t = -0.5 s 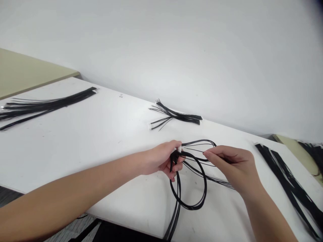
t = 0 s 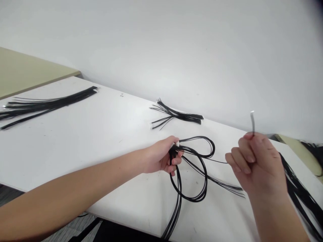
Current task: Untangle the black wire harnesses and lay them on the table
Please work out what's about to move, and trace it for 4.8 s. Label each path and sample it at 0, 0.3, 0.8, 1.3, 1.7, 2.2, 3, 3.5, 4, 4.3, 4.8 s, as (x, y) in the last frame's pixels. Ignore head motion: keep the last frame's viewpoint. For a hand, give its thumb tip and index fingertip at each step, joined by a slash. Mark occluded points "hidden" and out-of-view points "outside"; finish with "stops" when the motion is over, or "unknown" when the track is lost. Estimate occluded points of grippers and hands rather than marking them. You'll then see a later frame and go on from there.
looped black wire harness with white connector: (187, 165) (187, 165) (187, 167) (187, 168) (186, 168) (187, 171) (187, 174) (188, 161) (187, 156) stops
left hand: (180, 141)/(179, 156) (180, 142)/(181, 156) (183, 141)/(182, 159) (185, 142)/(181, 161) (186, 142)/(181, 160) (187, 145)/(181, 164) (188, 149)/(182, 169) (180, 136)/(180, 151) (176, 132)/(181, 145) (178, 135)/(182, 149) (178, 135)/(184, 150)
right hand: (251, 136)/(245, 141) (277, 136)/(269, 140) (206, 150)/(205, 158) (204, 151)/(201, 157) (203, 151)/(201, 156) (198, 154)/(195, 160) (192, 157)/(191, 164) (207, 149)/(212, 147) (186, 166)/(188, 166) (187, 163)/(186, 168) (185, 162)/(183, 165)

